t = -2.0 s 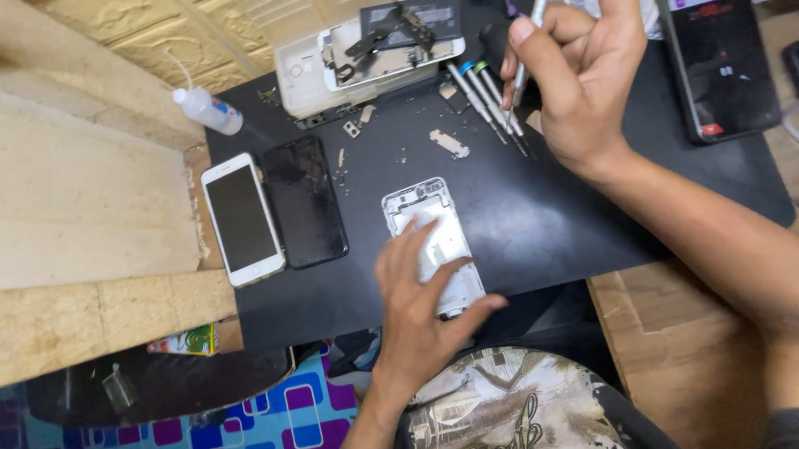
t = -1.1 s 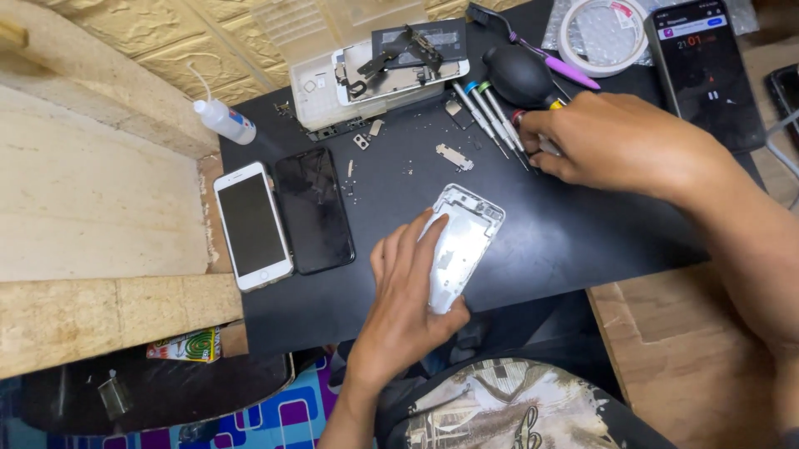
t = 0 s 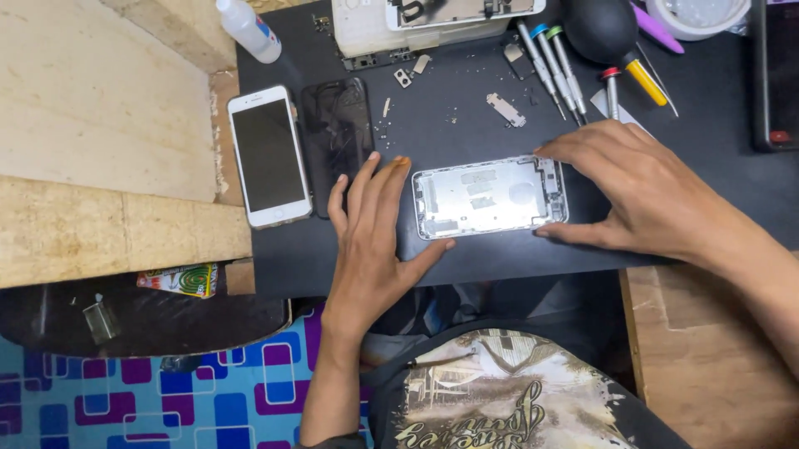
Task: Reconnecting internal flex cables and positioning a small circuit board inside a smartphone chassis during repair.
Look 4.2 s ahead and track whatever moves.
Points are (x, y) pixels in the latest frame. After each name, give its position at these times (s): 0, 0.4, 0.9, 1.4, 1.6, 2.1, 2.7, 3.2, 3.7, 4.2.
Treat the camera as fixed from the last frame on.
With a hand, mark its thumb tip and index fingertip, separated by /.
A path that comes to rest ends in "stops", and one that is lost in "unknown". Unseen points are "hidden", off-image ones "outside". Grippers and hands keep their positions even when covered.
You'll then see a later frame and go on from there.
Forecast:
silver phone chassis: (489, 196) (499, 212) (487, 206) (480, 209) stops
left hand: (453, 238)/(409, 166) (441, 215)/(421, 161) (442, 217)/(412, 183) (472, 266)/(475, 254) (470, 245)/(473, 231) (449, 245)/(451, 233) (465, 254)/(466, 239) (453, 279)/(453, 260) (447, 337)/(452, 305) (419, 40)/(416, 7)
right hand: (544, 238)/(539, 155) (528, 294)/(557, 196) (507, 287)/(526, 224) (529, 250)/(530, 228) (530, 247)/(529, 228) (526, 238)/(525, 220) (526, 244)/(526, 225) (526, 242)/(526, 222) (558, 144)/(555, 130) outside

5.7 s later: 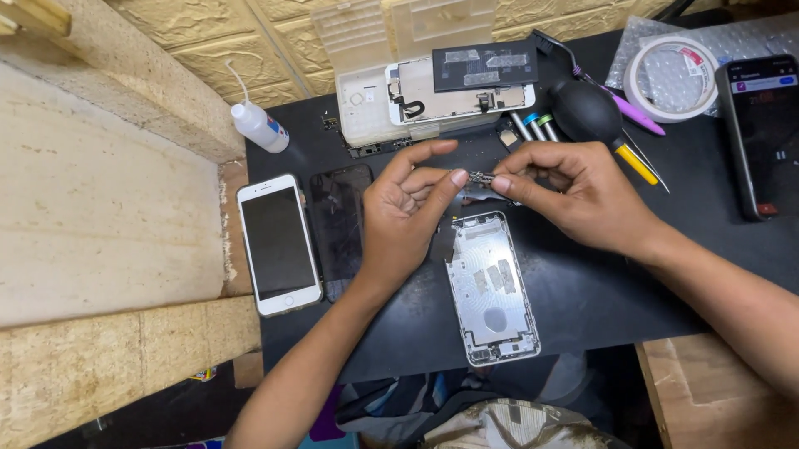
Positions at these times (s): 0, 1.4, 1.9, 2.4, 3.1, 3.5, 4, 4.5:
black flex cable with small circuit board: (467, 193) (474, 204) (479, 217) (464, 198) (468, 225) (469, 232) stops
left hand: (460, 174)/(450, 140) (466, 189)/(444, 165) (481, 201)/(459, 173) (453, 176)/(437, 162) (438, 198)/(451, 204) (453, 273)/(462, 248) (445, 260)/(460, 250) (448, 261)/(457, 254)
right hand: (496, 184)/(490, 184) (502, 179)/(498, 179) (492, 190)/(491, 194) (493, 199)/(506, 186) (495, 230)/(513, 219) (491, 243)/(503, 230) (494, 236)/(503, 235) (493, 234)/(497, 233)

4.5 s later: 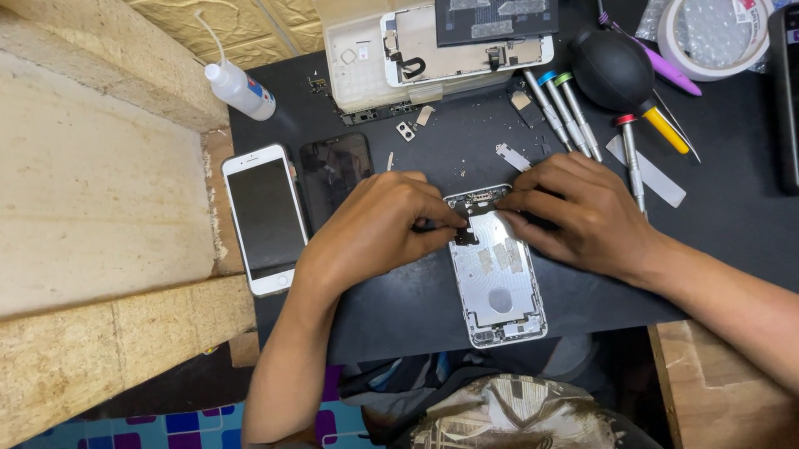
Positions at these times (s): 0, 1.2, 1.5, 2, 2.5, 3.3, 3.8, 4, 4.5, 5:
left hand: (450, 238)/(461, 231) (454, 233)/(468, 229) (455, 234)/(467, 230) (456, 241)/(466, 235) (452, 237)/(461, 234) (465, 229)/(471, 221) (454, 233)/(462, 222) (451, 243)/(455, 225) stops
right hand: (501, 208)/(505, 208) (509, 205)/(503, 210) (510, 206)/(504, 209) (508, 206)/(502, 211) (510, 204)/(505, 212) (499, 214)/(502, 199) (503, 215)/(493, 205) (506, 213)/(494, 207) (501, 217)/(492, 207) (497, 212)/(488, 202)

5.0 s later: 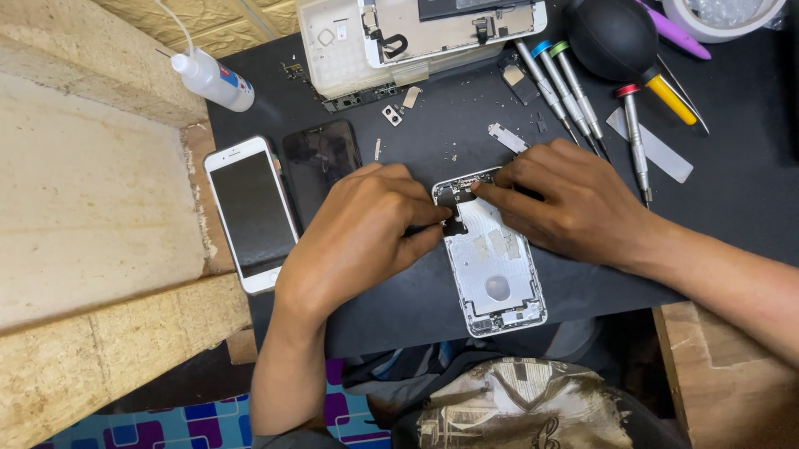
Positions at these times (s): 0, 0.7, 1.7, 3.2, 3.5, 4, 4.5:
left hand: (442, 236)/(449, 221) (445, 236)/(460, 206) (450, 243)/(461, 191) stops
right hand: (489, 198)/(478, 188) (492, 203)/(474, 182) (503, 197)/(495, 181) stops

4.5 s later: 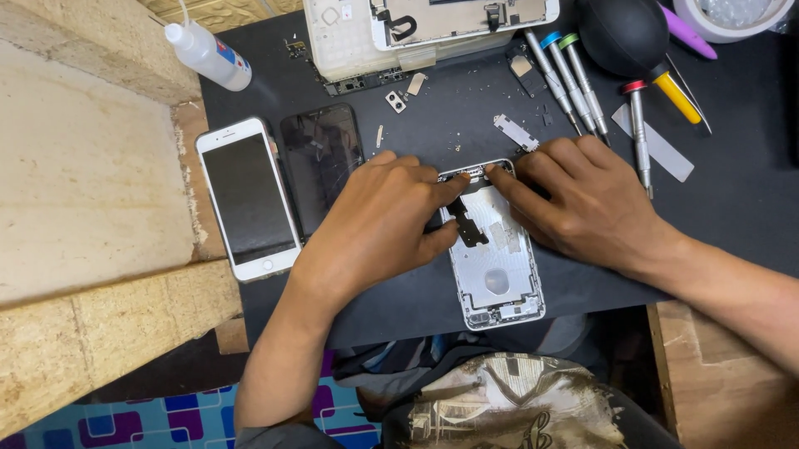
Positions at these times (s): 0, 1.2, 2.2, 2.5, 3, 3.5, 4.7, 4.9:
left hand: (455, 229)/(462, 185) (460, 171)/(452, 169) (461, 167)/(442, 167) (461, 165)/(441, 169) (475, 170)/(466, 157) (476, 166)/(459, 168) (474, 166)/(453, 173) (473, 166)/(453, 175)
right hand: (503, 191)/(494, 168) (496, 188)/(477, 170) (507, 175)/(502, 166) (502, 176)/(496, 163) (502, 175)/(494, 157) (508, 175)/(508, 165) (505, 178)/(497, 159) (507, 177)/(501, 161)

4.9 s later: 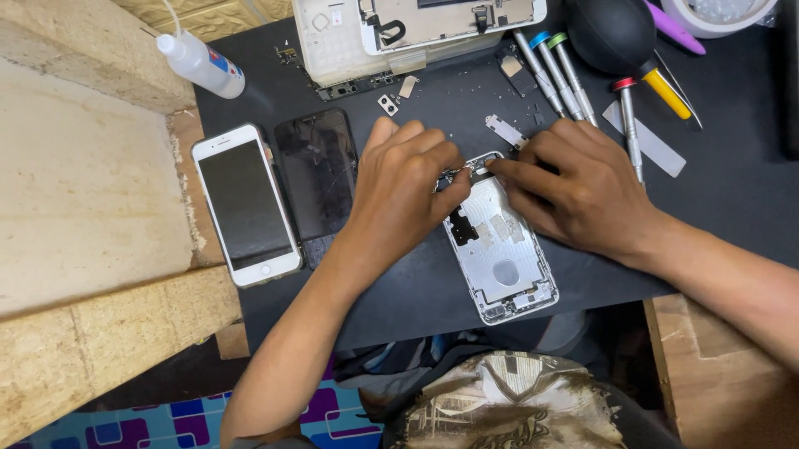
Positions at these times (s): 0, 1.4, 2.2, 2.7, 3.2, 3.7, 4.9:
silver phone chassis: (497, 238) (505, 269) stops
red-capped screwdriver: (630, 132) (635, 144) (523, 60) (512, 68) (508, 67) (499, 69) (503, 64)
black flex cable with small circuit board: (464, 191) (459, 229) (452, 226) stops
left hand: (465, 168)/(445, 177) (466, 207)/(449, 183) (272, 423)/(326, 442) unknown
right hand: (498, 178)/(492, 162) (637, 158)/(640, 158) (491, 94)/outside (489, 94)/(557, 11) (482, 95)/outside (473, 96)/outside (480, 88)/outside

